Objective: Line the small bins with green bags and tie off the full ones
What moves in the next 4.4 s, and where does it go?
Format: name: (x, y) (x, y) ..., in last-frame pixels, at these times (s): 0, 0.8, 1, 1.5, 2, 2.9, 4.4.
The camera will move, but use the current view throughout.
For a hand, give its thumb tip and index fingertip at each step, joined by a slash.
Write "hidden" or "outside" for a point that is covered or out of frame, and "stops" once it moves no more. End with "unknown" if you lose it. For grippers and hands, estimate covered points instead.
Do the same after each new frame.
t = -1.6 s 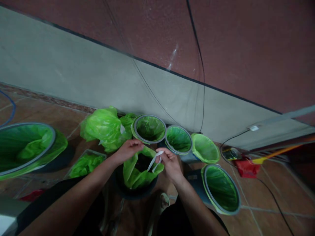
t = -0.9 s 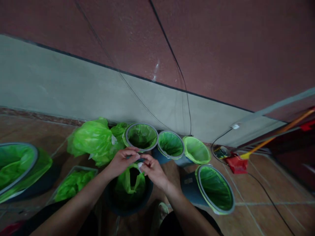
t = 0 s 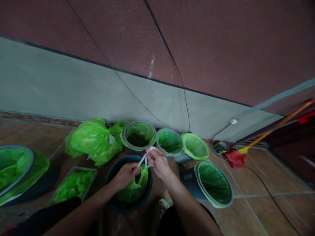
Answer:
filled green bag with white drawstring: (133, 187) (131, 184) (131, 185) (134, 180) (131, 185) stops
left hand: (140, 166)/(139, 173) (145, 174)/(139, 178) (146, 176)/(142, 180) (136, 157)/(137, 164) (137, 155)/(135, 161) (138, 157)/(139, 164) (145, 177)/(143, 183)
right hand: (149, 150)/(147, 151) (152, 146)/(150, 154) (159, 143)/(159, 148) (163, 141)/(159, 150) (134, 159)/(135, 153) (151, 149)/(151, 143) (145, 147)/(144, 143)

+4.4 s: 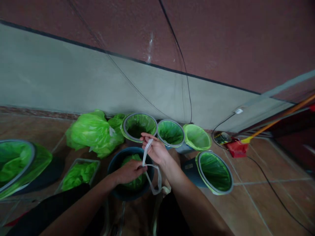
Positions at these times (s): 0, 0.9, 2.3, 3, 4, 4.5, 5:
filled green bag with white drawstring: (133, 175) (126, 178) (131, 175) (128, 175) (128, 178) stops
left hand: (145, 168)/(144, 174) (135, 161)/(136, 162) (130, 152)/(128, 158) (132, 144)/(131, 154) (137, 153)/(139, 159) (138, 157)/(138, 156) (135, 159)/(138, 160)

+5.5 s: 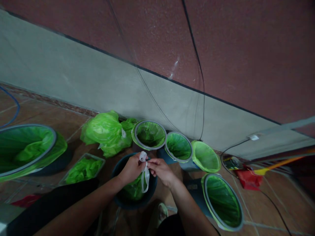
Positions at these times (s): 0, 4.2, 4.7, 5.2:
filled green bag with white drawstring: (135, 186) (111, 117) stops
left hand: (146, 163)/(148, 161) (86, 176)/(78, 169) (92, 177)/(87, 172) (89, 172)/(90, 166)

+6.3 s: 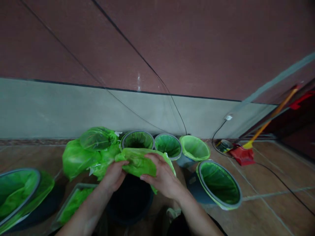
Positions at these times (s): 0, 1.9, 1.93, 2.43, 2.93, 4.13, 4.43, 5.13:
empty green bin liner: (142, 164) (141, 194) (140, 193) (141, 183) (138, 181) (143, 195) (154, 183) (158, 170)

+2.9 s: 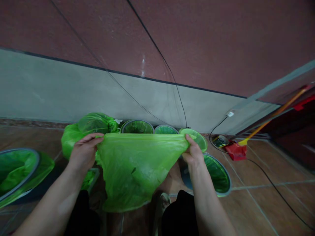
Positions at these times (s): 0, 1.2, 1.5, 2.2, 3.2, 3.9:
empty green bin liner: (138, 167) (143, 180) (154, 170) (159, 159) (151, 157) (150, 154)
left hand: (105, 138)/(101, 137) (144, 162)/(147, 162) (137, 168)/(135, 173) (117, 147)/(115, 147) (132, 159)/(136, 159) (113, 144)/(117, 142)
right hand: (185, 135)/(185, 136) (161, 135)/(161, 136) (188, 130)/(188, 132) (207, 136)/(208, 140) (171, 138)/(171, 138) (193, 135)/(194, 134)

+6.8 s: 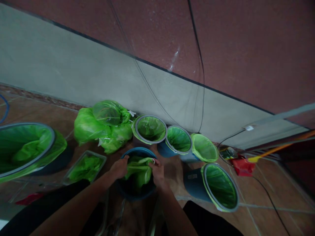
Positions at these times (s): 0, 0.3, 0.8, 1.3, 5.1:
left hand: (125, 169)/(129, 160) (121, 164)/(126, 162) unknown
right hand: (149, 162)/(150, 161) (163, 168)/(163, 168) (163, 169)/(162, 172) (160, 171)/(161, 162) (149, 197)/(150, 196)

